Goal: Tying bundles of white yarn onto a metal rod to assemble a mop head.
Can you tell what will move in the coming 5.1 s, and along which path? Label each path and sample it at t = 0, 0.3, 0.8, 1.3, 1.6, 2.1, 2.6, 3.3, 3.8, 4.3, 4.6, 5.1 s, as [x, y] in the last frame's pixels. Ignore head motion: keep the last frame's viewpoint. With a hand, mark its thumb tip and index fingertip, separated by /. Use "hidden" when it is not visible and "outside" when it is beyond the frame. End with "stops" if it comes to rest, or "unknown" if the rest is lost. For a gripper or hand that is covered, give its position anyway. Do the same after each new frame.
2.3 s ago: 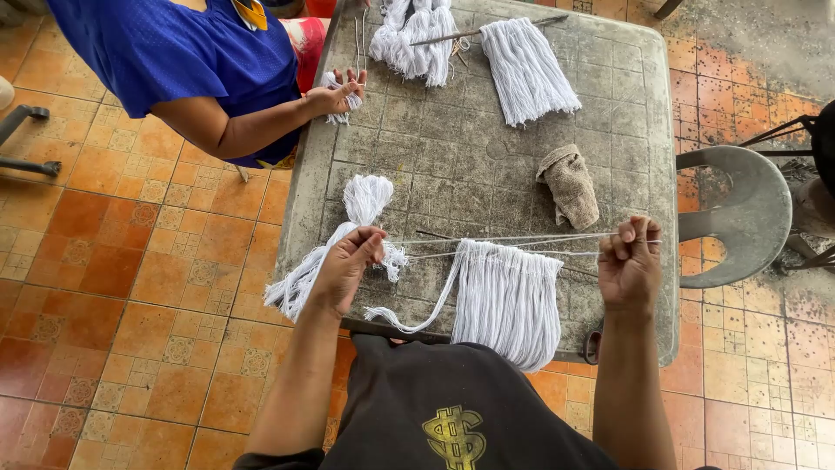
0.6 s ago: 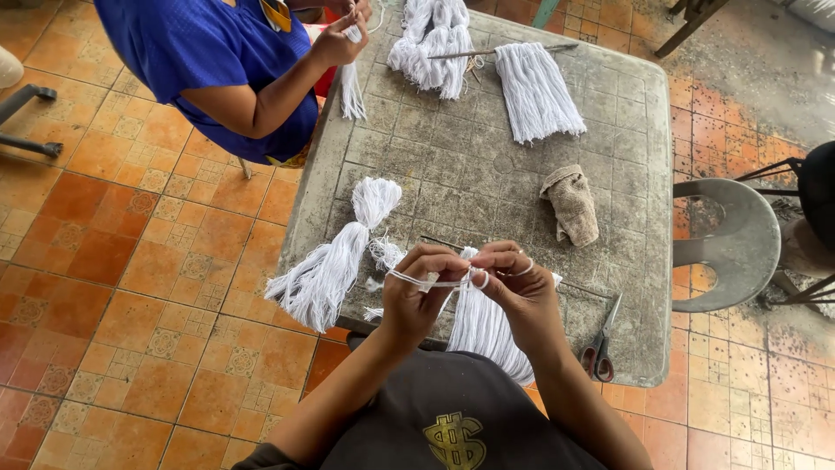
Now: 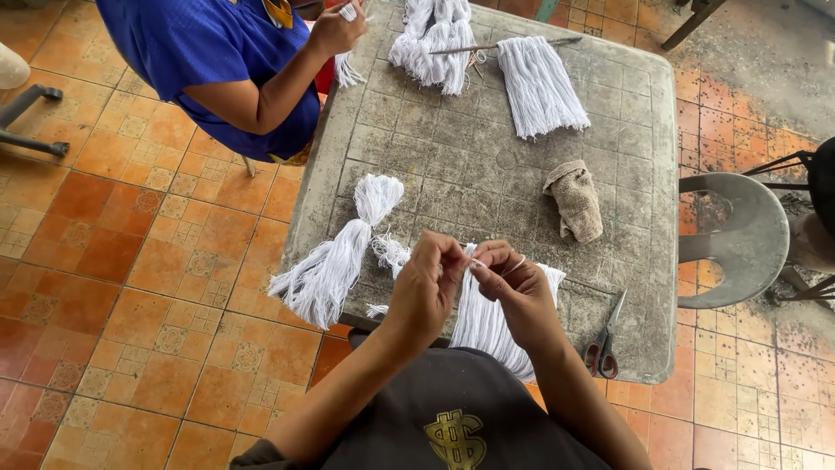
white yarn strands: [475, 264] [475, 267] [466, 272] [460, 268] [469, 266] [463, 273] [468, 279] [481, 275] [549, 277] [523, 276] [480, 269] [445, 253]
small tangled clump of white yarn: [391, 253] [391, 253] [391, 253] [391, 253] [391, 253] [391, 253] [391, 253] [391, 253] [391, 253] [391, 253] [396, 239] [415, 243]
left hand: [459, 259]/[459, 264] [475, 270]/[477, 263] [455, 262]/[457, 268] [439, 249]/[442, 259] [458, 268]/[452, 275] [454, 271]/[447, 278] [456, 267]/[457, 269] [482, 289]/[446, 263] [411, 280]/[412, 294] [382, 242]/[387, 231] [401, 246]/[397, 244] [442, 240]/[435, 248]
right hand: [474, 269]/[476, 270] [481, 263]/[478, 269] [479, 261]/[470, 275] [476, 266]/[470, 281] [463, 282]/[458, 272] [473, 274]/[470, 277] [492, 259]/[480, 279] [514, 253]/[469, 243] [670, 249]/[646, 263] [543, 261]/[527, 279] [483, 263]/[478, 266] [428, 267]/[430, 265]

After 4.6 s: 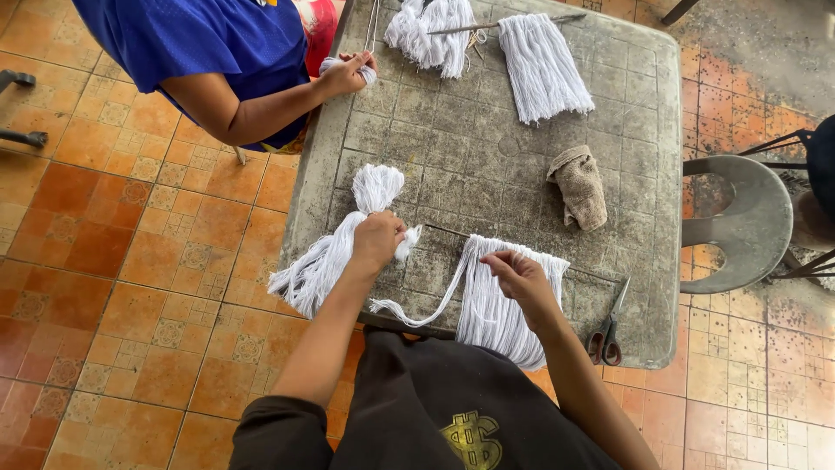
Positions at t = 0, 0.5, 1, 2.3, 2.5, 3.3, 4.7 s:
white yarn strands: [488, 265] [451, 248] [456, 255] [524, 247] [545, 250] [607, 265] [558, 250]
small tangled clump of white yarn: [407, 243] [469, 304] hidden [405, 292] [428, 275] [400, 270] [400, 263]
left hand: [402, 238]/[398, 236] [450, 237]/[442, 245] [466, 238]/[471, 244] [419, 243]/[424, 258] [429, 236]/[435, 252] [400, 244]/[403, 261] [447, 246]/[447, 231]
right hand: [491, 259]/[486, 262] [432, 261]/[434, 258] [434, 263]/[433, 265] [623, 244]/[617, 246] [651, 253]/[650, 257] outside/[832, 292] [556, 252]/[565, 234]

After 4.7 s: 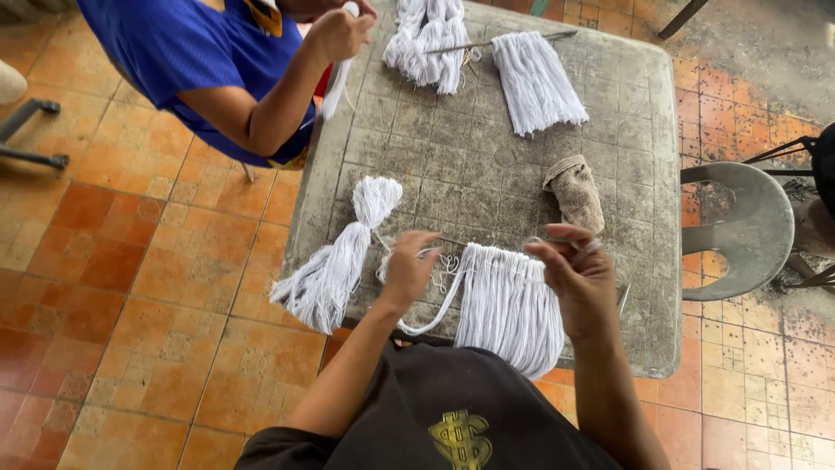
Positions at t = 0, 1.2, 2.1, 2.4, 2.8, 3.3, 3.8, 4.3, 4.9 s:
white yarn strands: [541, 248] [508, 250] [472, 288] [543, 237] [527, 256] [519, 260] [513, 248] [457, 295] [447, 295]
small tangled clump of white yarn: [395, 268] [402, 270] [429, 268] [439, 268] [426, 262] stops
left hand: [440, 250]/[440, 236] [400, 222]/[405, 241] [480, 251]/[477, 271] [433, 239]/[429, 263] [445, 263]/[446, 263] [456, 269]/[463, 277] [408, 247]/[414, 243] [441, 246]/[450, 225] [430, 242]/[436, 223]
right hand: [539, 250]/[548, 233] [605, 250]/[606, 252] [479, 292]/[483, 289] [657, 243]/[656, 239] [547, 258]/[545, 256] [570, 244]/[565, 244] [584, 246]/[586, 246] [450, 289]/[456, 288] [443, 299]/[445, 286]

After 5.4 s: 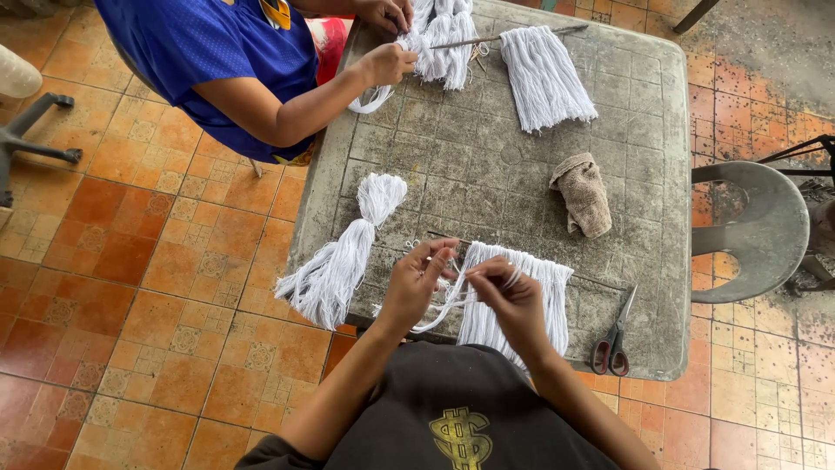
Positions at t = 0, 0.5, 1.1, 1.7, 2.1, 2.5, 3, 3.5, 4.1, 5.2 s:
white yarn strands: [457, 285] [474, 273] [480, 271] [498, 235] [497, 237] [483, 242] [521, 253] [498, 256] [455, 263] [474, 256]
left hand: [448, 251]/[455, 244] [463, 265]/[466, 264] [477, 274]/[473, 270] [367, 238]/[378, 233] [386, 247]/[383, 248] [377, 239]/[374, 234] [401, 285]/[401, 283] [436, 243]/[438, 243] [458, 286]/[461, 293] [463, 250]/[461, 252]
right hand: [471, 277]/[467, 279] [488, 275]/[490, 258] [485, 278]/[481, 267] [617, 221]/[619, 228] [600, 221]/[602, 231] [589, 236]/[590, 245] [617, 220]/[618, 228] [496, 258]/[501, 240] [434, 258]/[437, 255] [474, 264]/[474, 264]

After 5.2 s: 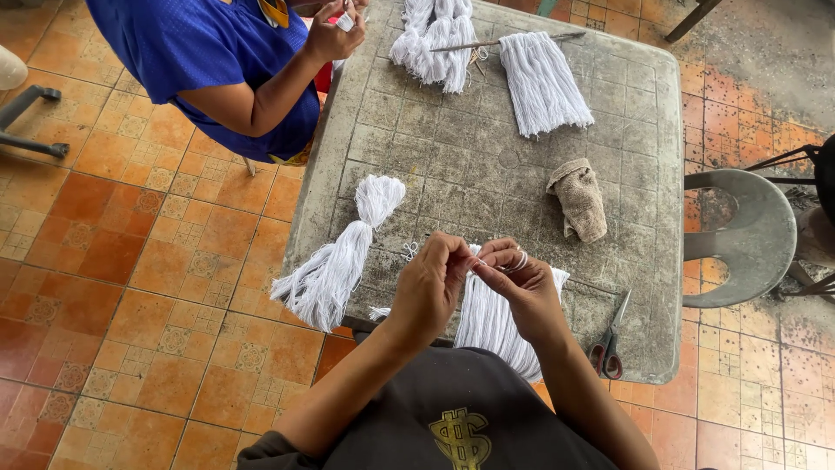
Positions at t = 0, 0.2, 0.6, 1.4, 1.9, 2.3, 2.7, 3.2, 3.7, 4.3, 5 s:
white yarn strands: [478, 261] [479, 268] [479, 262] [466, 267] [488, 264] [476, 272] [497, 272] [481, 283] [547, 303] [469, 279] [513, 312]
small tangled clump of white yarn: [411, 253] [411, 253] [411, 253] [411, 253] [411, 253] [411, 253] [411, 253] [411, 253] [433, 263] [439, 245] [419, 247]
left hand: [467, 255]/[465, 258] [471, 261]/[472, 260] [473, 267]/[471, 266] [445, 254]/[438, 250] [471, 276]/[470, 271] [466, 262]/[465, 254] [492, 287]/[480, 287] [456, 290]/[452, 289] [425, 281]/[430, 263] [435, 252]/[432, 254] [415, 249]/[415, 251]
right hand: [477, 269]/[478, 270] [487, 266]/[480, 270] [489, 263]/[480, 268] [481, 276]/[472, 281] [483, 276]/[466, 271] [480, 280]/[480, 298] [525, 262]/[478, 229] [543, 245]/[503, 260] [604, 266]/[578, 305] [445, 296]/[452, 262] [483, 323]/[480, 323]

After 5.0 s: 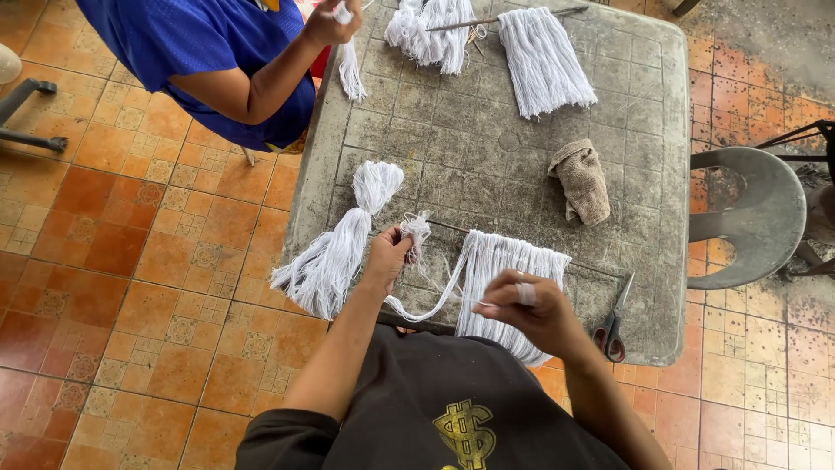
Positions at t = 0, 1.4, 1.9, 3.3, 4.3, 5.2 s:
white yarn strands: [509, 299] [497, 240] [481, 244] [474, 246] [469, 276] [485, 266]
small tangled clump of white yarn: [415, 234] [412, 251] stops
left hand: [413, 236]/[413, 238] [490, 273]/[487, 238] [440, 259]/[441, 263] [434, 268]/[434, 281] [419, 192]/[422, 215] [465, 279]/[454, 297]
right hand: [478, 310]/[475, 310] [502, 235]/[486, 244] [533, 222]/[515, 229] [502, 230]/[489, 235] [534, 273]/[532, 277] [499, 242]/[491, 240]

